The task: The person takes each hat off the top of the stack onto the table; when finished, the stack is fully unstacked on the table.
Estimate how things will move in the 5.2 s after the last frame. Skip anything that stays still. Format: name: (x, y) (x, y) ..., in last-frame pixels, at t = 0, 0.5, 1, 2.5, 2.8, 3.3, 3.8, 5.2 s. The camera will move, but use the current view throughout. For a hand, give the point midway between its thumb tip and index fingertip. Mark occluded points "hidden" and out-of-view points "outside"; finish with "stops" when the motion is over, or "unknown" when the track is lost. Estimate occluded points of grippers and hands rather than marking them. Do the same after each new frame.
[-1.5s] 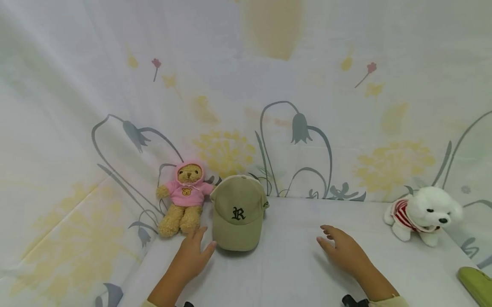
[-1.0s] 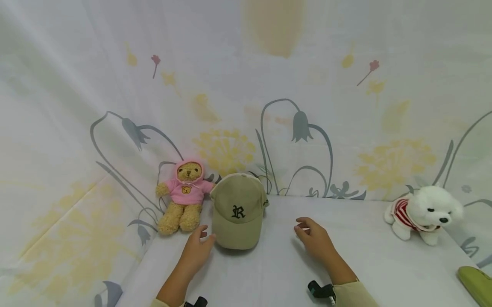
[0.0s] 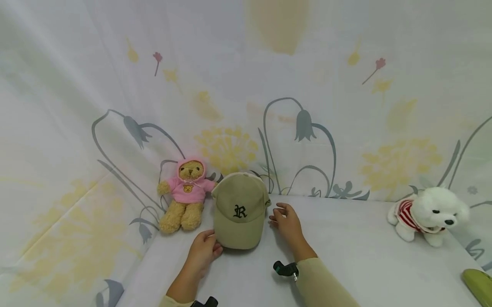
olive cap with black R: (240, 211) (240, 211) (240, 211) (255, 218) (263, 220) (275, 222) (289, 224) (299, 222)
left hand: (218, 232) (219, 231) (219, 232) (232, 238) (242, 240) (254, 243) (267, 245) (280, 243)
right hand: (277, 206) (274, 201) (271, 203) (287, 208) (296, 208) (309, 208) (323, 210) (328, 215)

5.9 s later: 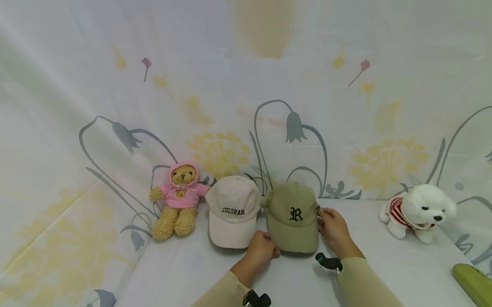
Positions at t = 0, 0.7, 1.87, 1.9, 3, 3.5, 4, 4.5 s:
left hand: (275, 239) (273, 238) (277, 239) (277, 239) (264, 250) (247, 251) (219, 237) (210, 236)
right hand: (320, 209) (318, 210) (322, 214) (322, 214) (312, 205) (286, 206) (271, 208) (266, 207)

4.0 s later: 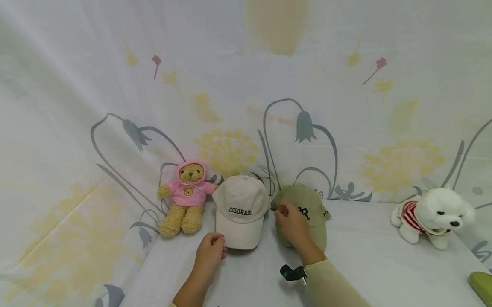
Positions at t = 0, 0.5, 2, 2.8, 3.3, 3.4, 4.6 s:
cream COLORADO cap: (240, 211) (240, 211) (240, 214) (242, 215) (249, 217) (250, 218) (305, 236)
left hand: (225, 236) (217, 235) (221, 238) (223, 238) (230, 242) (232, 242) (280, 258)
right hand: (278, 208) (274, 208) (268, 208) (271, 206) (280, 210) (282, 211) (339, 230)

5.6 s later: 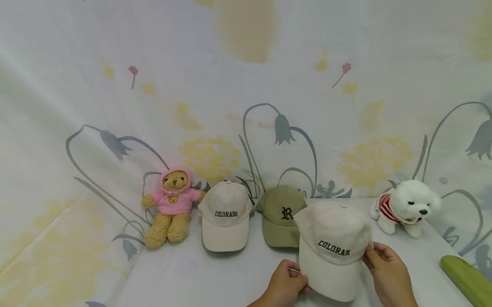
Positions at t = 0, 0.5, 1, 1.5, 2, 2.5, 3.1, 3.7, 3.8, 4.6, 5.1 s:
cream COLORADO cap: (333, 250) (348, 246) (345, 238) (345, 231) (343, 224) stops
left hand: (306, 271) (321, 270) (324, 265) (326, 258) (328, 254) (334, 254) (331, 258) (330, 251) (330, 252) (310, 257) (282, 261)
right hand: (366, 242) (381, 240) (377, 232) (376, 228) (373, 222) (373, 221) (376, 222) (373, 221) (374, 221) (352, 214) (315, 217)

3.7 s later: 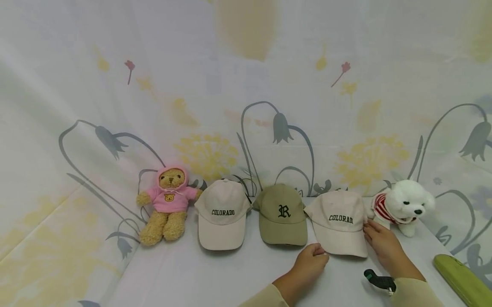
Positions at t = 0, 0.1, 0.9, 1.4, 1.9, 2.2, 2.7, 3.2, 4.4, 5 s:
left hand: (326, 250) (327, 250) (306, 256) (279, 259) (248, 254) (224, 244) (200, 240) (203, 241) (206, 242) (208, 244)
right hand: (369, 220) (369, 220) (348, 213) (312, 216) (285, 217) (274, 214) (258, 211) (252, 206) stops

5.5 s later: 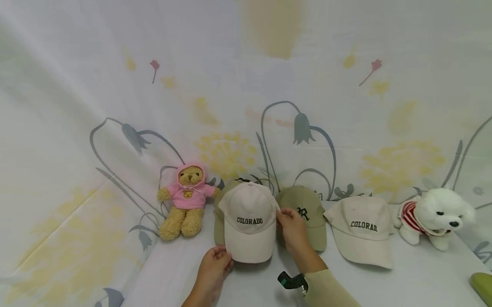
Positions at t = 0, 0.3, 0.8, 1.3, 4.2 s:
cream COLORADO cap: (249, 222) (256, 227) (267, 238) (283, 251) hidden
left hand: (232, 249) (238, 254) (248, 266) (261, 280) unknown
right hand: (279, 211) (286, 216) (299, 226) (316, 239) unknown

